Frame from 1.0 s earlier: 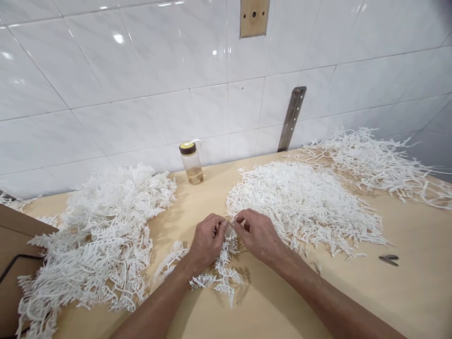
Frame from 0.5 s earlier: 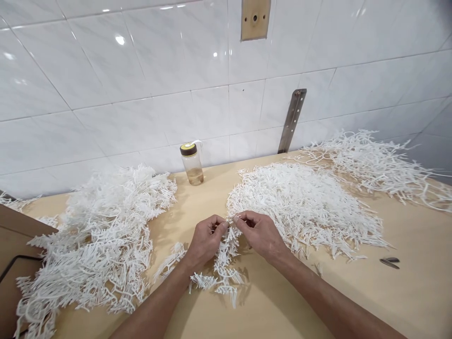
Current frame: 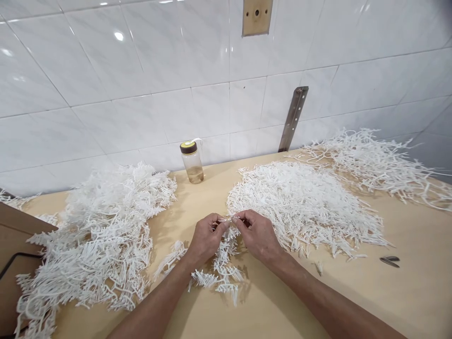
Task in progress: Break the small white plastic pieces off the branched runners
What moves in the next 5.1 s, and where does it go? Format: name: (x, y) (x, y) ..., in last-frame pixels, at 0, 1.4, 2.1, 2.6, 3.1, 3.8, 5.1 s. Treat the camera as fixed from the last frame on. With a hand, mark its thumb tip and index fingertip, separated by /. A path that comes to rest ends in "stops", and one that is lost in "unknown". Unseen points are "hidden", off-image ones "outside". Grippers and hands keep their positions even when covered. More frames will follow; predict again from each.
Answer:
left hand: (230, 222)/(227, 229) (227, 231)/(229, 237) (227, 230)/(232, 234) (231, 231)/(234, 235) (231, 236)/(233, 241) (228, 221)/(224, 225) (228, 223)/(227, 224)
right hand: (236, 218)/(234, 222) (236, 222)/(237, 228) (233, 231)/(227, 225) (236, 228)/(232, 229) (244, 218)/(246, 226) (233, 225)/(233, 227) (231, 224)/(227, 222)

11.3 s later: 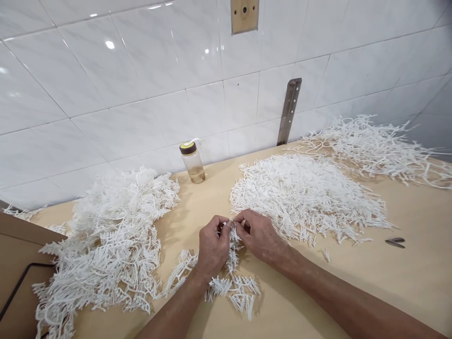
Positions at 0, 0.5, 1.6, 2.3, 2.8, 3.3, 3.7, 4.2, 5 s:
white branched plastic runner: (234, 245) (233, 238) (233, 241) (237, 239) (229, 239) (226, 238) (229, 246) (232, 244) (227, 237)
left hand: (230, 222)/(231, 226) (227, 220)/(227, 224) (229, 220)/(229, 224) (229, 223)/(229, 227) (223, 218)/(224, 219) (218, 215)/(222, 221) (225, 220)/(227, 224) (230, 222)/(232, 227) (221, 217)/(222, 218)
right hand: (239, 223)/(235, 225) (244, 213)/(246, 215) (237, 220)/(234, 223) (240, 217)/(241, 222) (234, 218)/(234, 221) (234, 225)/(234, 222) (233, 226)/(233, 222) (236, 220)/(237, 227) (237, 221)/(234, 210)

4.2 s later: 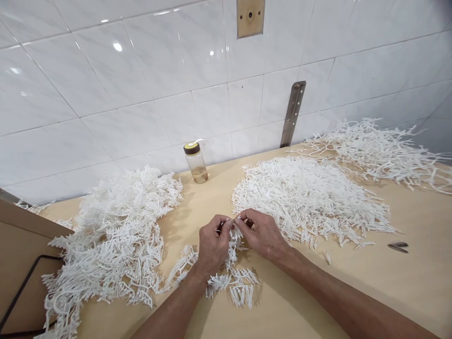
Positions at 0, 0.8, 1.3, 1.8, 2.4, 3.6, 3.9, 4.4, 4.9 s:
white branched plastic runner: (234, 243) (229, 235) (229, 233) (242, 237) (237, 236) stops
left hand: (232, 221)/(233, 226) (223, 216)/(224, 217) (219, 212)/(220, 216) (232, 224)/(233, 212) (235, 223)/(235, 222) (232, 222)/(230, 222) (231, 223)/(233, 222) (229, 224)/(233, 224) (231, 224)/(234, 228)
right hand: (238, 220)/(239, 226) (239, 220)/(236, 210) (240, 218)/(241, 224) (241, 214)/(243, 219) (238, 214)/(240, 219) stops

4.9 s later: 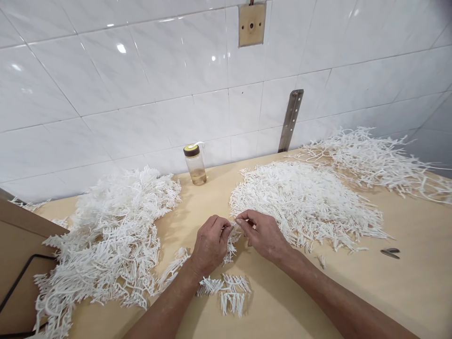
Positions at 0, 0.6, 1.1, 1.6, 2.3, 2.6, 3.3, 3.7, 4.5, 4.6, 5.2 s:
white branched plastic runner: (232, 239) (232, 242) (234, 246) (230, 240) (229, 223) (235, 226) (234, 229) (235, 233) (231, 230) (232, 230) (228, 230)
small white plastic sprig: (227, 289) (227, 289) (227, 289) (222, 296) (214, 276) (216, 281) (211, 285) (200, 283) stops
left hand: (229, 227)/(231, 231) (229, 225)/(230, 228) (228, 230)/(231, 234) (228, 225)/(226, 224) (220, 221)/(220, 222) (227, 228)/(233, 226) (228, 225)/(231, 228) (230, 226)/(234, 231) (229, 222)/(225, 230) (229, 224)/(225, 230) (227, 218)/(225, 229)

